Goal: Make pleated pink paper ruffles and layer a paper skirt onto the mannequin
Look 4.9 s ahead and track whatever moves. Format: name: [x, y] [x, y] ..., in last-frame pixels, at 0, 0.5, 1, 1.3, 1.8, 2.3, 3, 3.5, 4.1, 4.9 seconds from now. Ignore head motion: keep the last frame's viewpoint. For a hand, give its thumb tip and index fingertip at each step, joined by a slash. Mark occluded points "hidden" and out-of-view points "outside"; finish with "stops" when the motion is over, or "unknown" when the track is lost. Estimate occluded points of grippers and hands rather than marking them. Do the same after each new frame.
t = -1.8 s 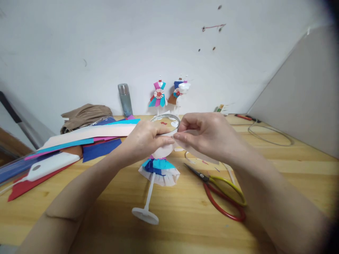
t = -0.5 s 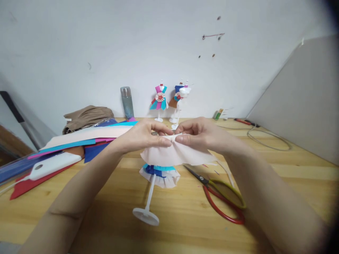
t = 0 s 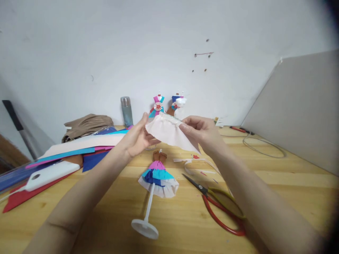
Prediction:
pale pink pleated paper ruffle: [169, 133] [169, 135] [168, 139] [167, 144] [167, 144] [166, 143] [164, 141] [165, 140] [167, 145] [165, 148]
roll of white double-sided tape: [171, 118] [171, 119] [170, 123] [168, 127] [166, 128] [166, 128] [166, 128] [166, 128] [168, 130] [164, 130]
left hand: [152, 111]/[160, 121] [158, 119]/[160, 122] [157, 117]/[154, 127] [162, 129]/[155, 132] [158, 126]/[154, 129] [156, 124]/[152, 126] [155, 129]/[153, 129] [153, 127]/[153, 125] [159, 126]/[159, 128] [162, 140]/[162, 143]
right hand: [178, 126]/[182, 130] [179, 130]/[181, 130] [178, 134]/[180, 134] [175, 136]/[178, 136] [173, 137]/[176, 137] [173, 136]/[177, 138] [174, 135]/[179, 140] [174, 136]/[179, 140] [174, 138]/[178, 142] [171, 138]/[167, 132]

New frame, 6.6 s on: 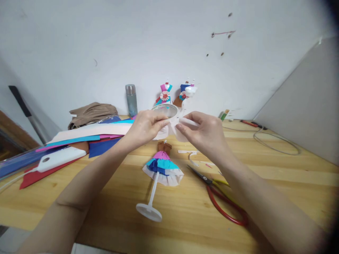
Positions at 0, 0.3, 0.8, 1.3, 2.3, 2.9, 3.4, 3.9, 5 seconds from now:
pale pink pleated paper ruffle: [172, 129] [172, 129] [170, 124] [166, 119] [171, 118] [168, 122] [171, 119] stops
roll of white double-sided tape: [165, 112] [165, 113] [162, 111] [157, 107] [161, 106] [161, 109] [163, 105] [164, 103] [165, 107]
scissors with red and yellow handles: [213, 186] [213, 186] [213, 186] [213, 186] [213, 184] [218, 153] [206, 173] stops
small pale pink paper scrap: hidden hidden hidden [200, 110] [179, 154] stops
left hand: [168, 122]/[167, 128] [167, 122]/[167, 127] [166, 118]/[166, 123] [158, 111]/[160, 115] [162, 113]/[164, 115] [162, 116]/[163, 117] [162, 115]/[165, 117] [167, 117]/[170, 119] [166, 117]/[171, 119]
right hand: [180, 124]/[184, 127] [180, 125]/[182, 129] [184, 116]/[186, 122] [204, 105]/[206, 112] [221, 188]/[202, 175] [224, 173]/[208, 151] unknown

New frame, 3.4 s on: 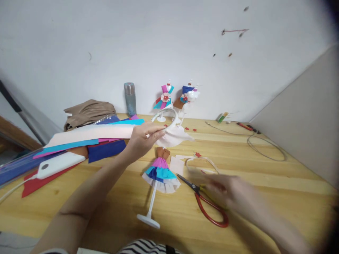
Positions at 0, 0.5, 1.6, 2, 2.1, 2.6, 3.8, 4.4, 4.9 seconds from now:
pale pink pleated paper ruffle: [173, 136] [175, 141] [174, 143] [174, 145] [173, 146] [173, 145] [174, 146] [170, 139] [169, 136]
roll of white double-sided tape: [165, 120] [167, 121] [168, 124] [169, 126] [169, 127] [168, 126] [170, 126] [167, 119] [163, 118]
left hand: [164, 132]/[166, 132] [170, 137]/[172, 137] [168, 136]/[173, 137] [171, 138]/[175, 142] [171, 138]/[175, 142] [170, 138]/[174, 140] [172, 140]/[176, 142] [165, 131]/[167, 132] [163, 130]/[165, 129]

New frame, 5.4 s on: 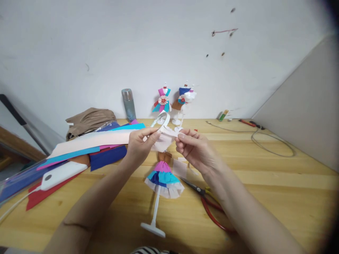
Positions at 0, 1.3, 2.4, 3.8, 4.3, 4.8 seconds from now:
pale pink pleated paper ruffle: [165, 140] [170, 152] [179, 159] [157, 124] [170, 131] [173, 127]
roll of white double-sided tape: [161, 122] [169, 134] [174, 139] [149, 138] [157, 140] [161, 137]
scissors with red and yellow handles: [207, 197] [207, 197] [207, 197] [206, 197] [210, 189] [215, 177]
left hand: [160, 133]/[163, 132] [169, 142]/[172, 145] [172, 153]/[173, 154] [150, 123]/[152, 126] [160, 129]/[163, 130] [163, 128]/[165, 125]
right hand: [177, 136]/[181, 136] [175, 136]/[174, 148] [181, 138]/[175, 140] [215, 200]/[201, 194] unknown

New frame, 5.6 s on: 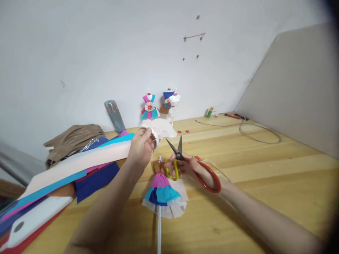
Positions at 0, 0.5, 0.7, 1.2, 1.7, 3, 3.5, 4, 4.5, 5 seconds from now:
pale pink pleated paper ruffle: [161, 128] [168, 134] [169, 135] [167, 134] [169, 134] stops
roll of white double-sided tape: [150, 138] [158, 142] [159, 143] [158, 143] [159, 143] [158, 139] stops
scissors with red and yellow handles: [184, 162] [187, 160] [187, 161] [188, 160] [189, 159] [189, 162] stops
left hand: [154, 126]/[152, 128] [163, 131]/[162, 132] [165, 132]/[163, 132] [164, 132]/[163, 132] [165, 132]/[164, 132] [168, 137]/[165, 133] [171, 140]/[168, 137] stops
right hand: [192, 158]/[169, 164] [190, 159]/[174, 159] [190, 160]/[176, 160] [190, 158]/[178, 161] [180, 156]/[182, 165] [187, 158]/[178, 164] [189, 156]/[178, 162] [189, 154]/[179, 164] [188, 156]/[182, 166] [186, 156]/[185, 171]

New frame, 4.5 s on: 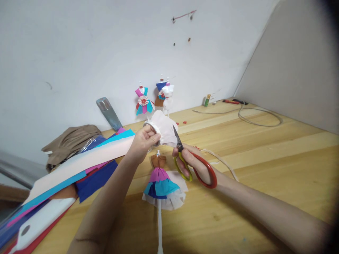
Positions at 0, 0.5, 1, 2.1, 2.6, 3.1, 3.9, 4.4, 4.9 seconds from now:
pale pink pleated paper ruffle: [164, 128] [164, 128] [166, 130] [169, 133] [170, 133] [171, 133] [157, 132] [155, 139] [156, 137]
roll of white double-sided tape: [152, 133] [151, 132] [150, 132] [154, 131] [155, 132] [156, 132] [144, 136] [142, 141] [142, 139]
scissors with red and yellow handles: [184, 154] [183, 154] [183, 155] [183, 157] [184, 156] [186, 155] [167, 154] [165, 159] [168, 160]
left hand: [163, 135]/[162, 132] [162, 134]/[161, 132] [158, 135]/[158, 134] [167, 141]/[162, 138] [167, 143]/[162, 140] [169, 141]/[164, 138] [148, 134]/[146, 134] [150, 148]/[150, 145] [149, 147]/[150, 143]
right hand: [182, 148]/[177, 159] [179, 149]/[181, 163] [182, 149]/[174, 158] [182, 150]/[173, 161] [182, 150]/[178, 165] [182, 149]/[181, 162] [163, 145]/[161, 157] [163, 156]/[161, 165] [167, 155]/[161, 158]

